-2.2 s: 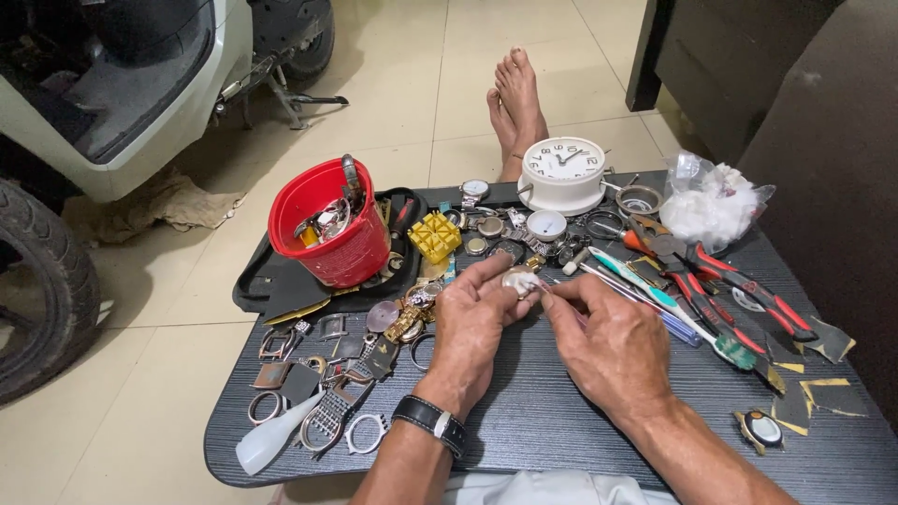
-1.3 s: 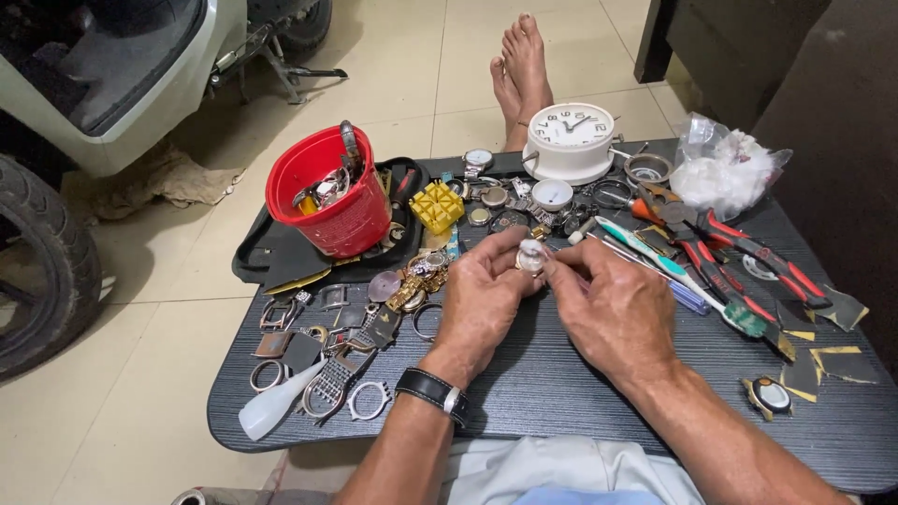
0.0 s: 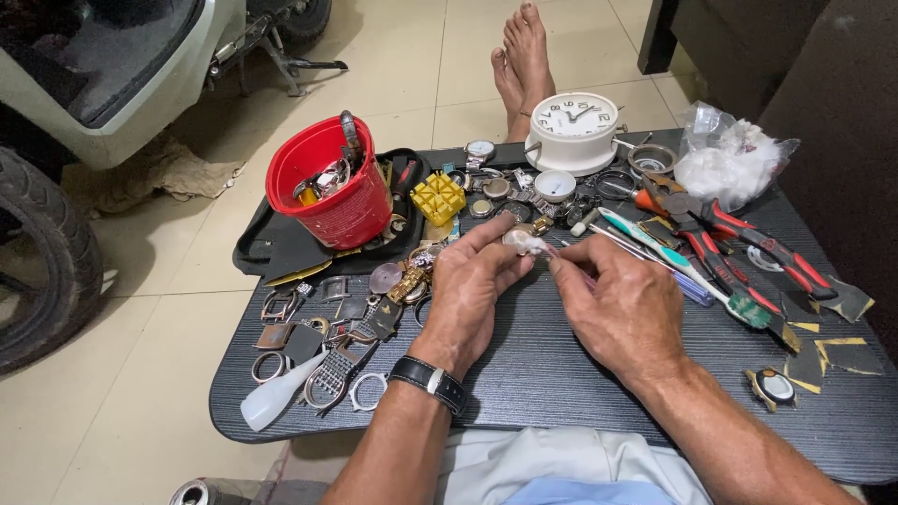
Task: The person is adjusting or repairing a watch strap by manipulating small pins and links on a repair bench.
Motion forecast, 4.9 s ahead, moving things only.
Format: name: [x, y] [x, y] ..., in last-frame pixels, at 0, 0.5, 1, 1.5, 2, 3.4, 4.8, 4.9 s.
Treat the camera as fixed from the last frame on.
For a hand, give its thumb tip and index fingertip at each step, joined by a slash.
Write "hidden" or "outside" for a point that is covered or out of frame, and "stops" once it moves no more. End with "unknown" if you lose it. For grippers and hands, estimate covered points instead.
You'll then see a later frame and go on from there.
pink tweezers: [553, 252] [553, 254] [566, 269] [562, 247] [561, 244] [556, 245] [560, 262] [566, 254]
left hand: [516, 255]/[511, 217] [529, 270]/[518, 220] [526, 269]/[516, 219] [523, 257]/[520, 215] [524, 255]/[507, 217] [515, 234]/[515, 221] [523, 253]/[519, 223] [524, 253]/[522, 226]

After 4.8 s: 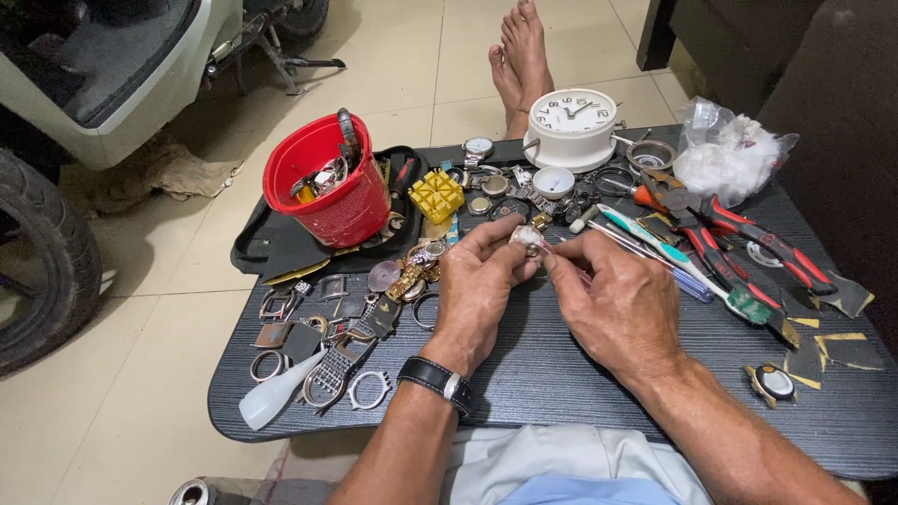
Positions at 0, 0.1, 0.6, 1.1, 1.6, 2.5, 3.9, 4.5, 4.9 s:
round gold-rimmed watch case: [526, 241] [529, 241] [518, 236] [528, 245] [522, 241] [518, 239] [502, 225] [507, 209] [510, 196]
small white cotton wad: [529, 236] [535, 232] [531, 235] [528, 238] [525, 241] [531, 237] [546, 224] stops
pink tweezers: [558, 260] [564, 251] [560, 250] [563, 269] [556, 265] [556, 248] [569, 238] stops
left hand: [521, 250]/[517, 221] [523, 250]/[520, 224] [514, 240]/[508, 215] [524, 235]/[517, 225] [514, 235]/[516, 223] [506, 244]/[506, 215] [504, 245]/[487, 213] [507, 213]/[494, 192] [507, 168]/[510, 156]
right hand: [557, 261]/[557, 252] [557, 259]/[558, 249] [564, 261]/[562, 252] [549, 267]/[551, 255] [550, 266]/[552, 258] [561, 261]/[561, 253] [573, 254]/[579, 249] stops

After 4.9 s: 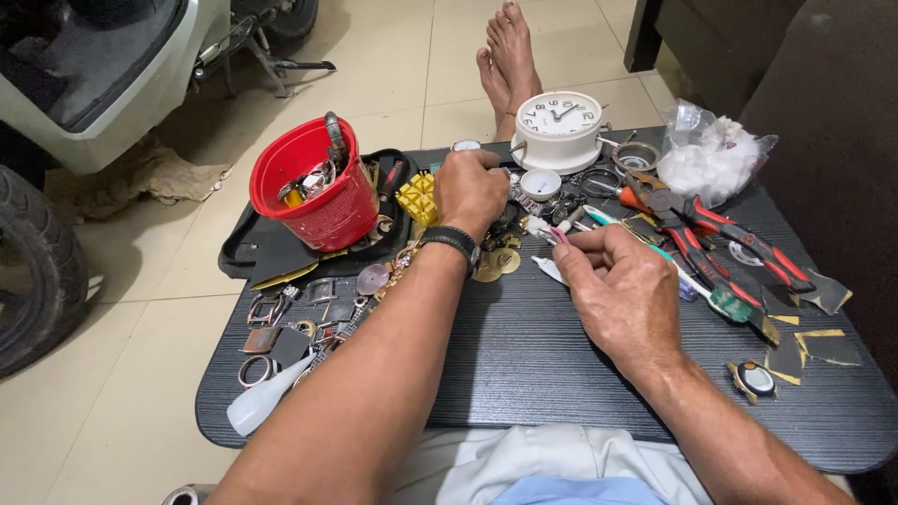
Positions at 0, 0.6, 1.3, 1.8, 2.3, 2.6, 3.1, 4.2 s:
round gold-rimmed watch case: [497, 201] [502, 182] stops
small white cotton wad: [536, 226] [533, 226] [542, 179] hidden hidden hidden hidden hidden
pink tweezers: [560, 238] [555, 239] [560, 178] [573, 200] [581, 249] [575, 240] [572, 239] [591, 234]
small round watch movement: [464, 208] [464, 208] [464, 208] [464, 208] hidden hidden hidden [515, 254]
left hand: [495, 171]/[498, 159] [517, 201]/[519, 220] [504, 231]/[502, 221] [476, 235]/[473, 226] [467, 200]/[465, 194] [465, 212]/[462, 211] [466, 219]/[458, 209] [510, 247]/[495, 224]
right hand: [565, 255]/[568, 248] [560, 253]/[564, 250] [572, 187]/[568, 183] [582, 203]/[584, 202] [569, 248]/[580, 236] [570, 250]/[578, 238] [572, 251]/[580, 241] [594, 243]/[593, 228]

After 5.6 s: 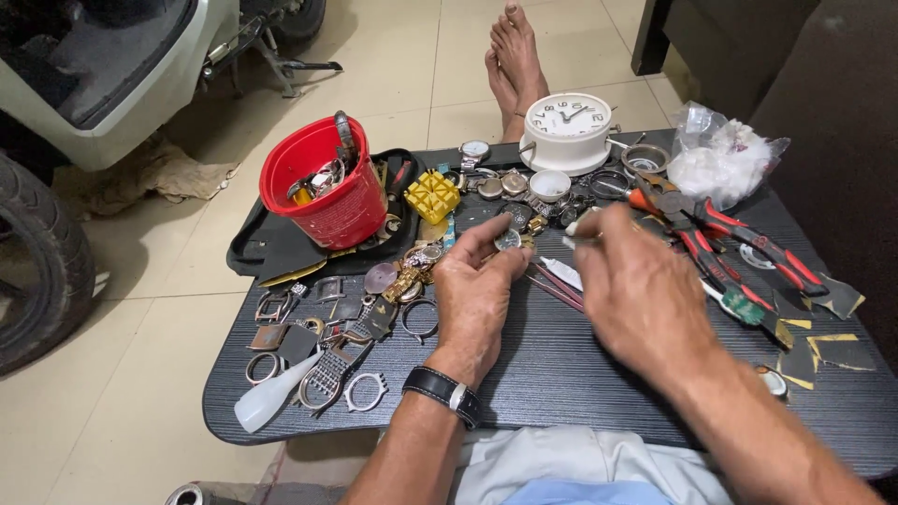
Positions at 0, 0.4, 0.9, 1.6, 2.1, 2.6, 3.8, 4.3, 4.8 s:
pink tweezers: [556, 286] [561, 268] [559, 250] [552, 255] stops
small round watch movement: [508, 241] [517, 245] [530, 250] stops
left hand: [525, 255]/[507, 222] [507, 235]/[510, 227] [516, 243]/[524, 240] [513, 243]/[524, 239] [514, 247]/[521, 244] stops
right hand: [590, 256]/[580, 244] [599, 273]/[579, 270] [576, 249]/[572, 245] [558, 270]/[552, 265] [551, 268]/[545, 266] [551, 266]/[545, 265] [545, 263]/[539, 263] [548, 267]/[541, 268] [549, 271]/[543, 271]

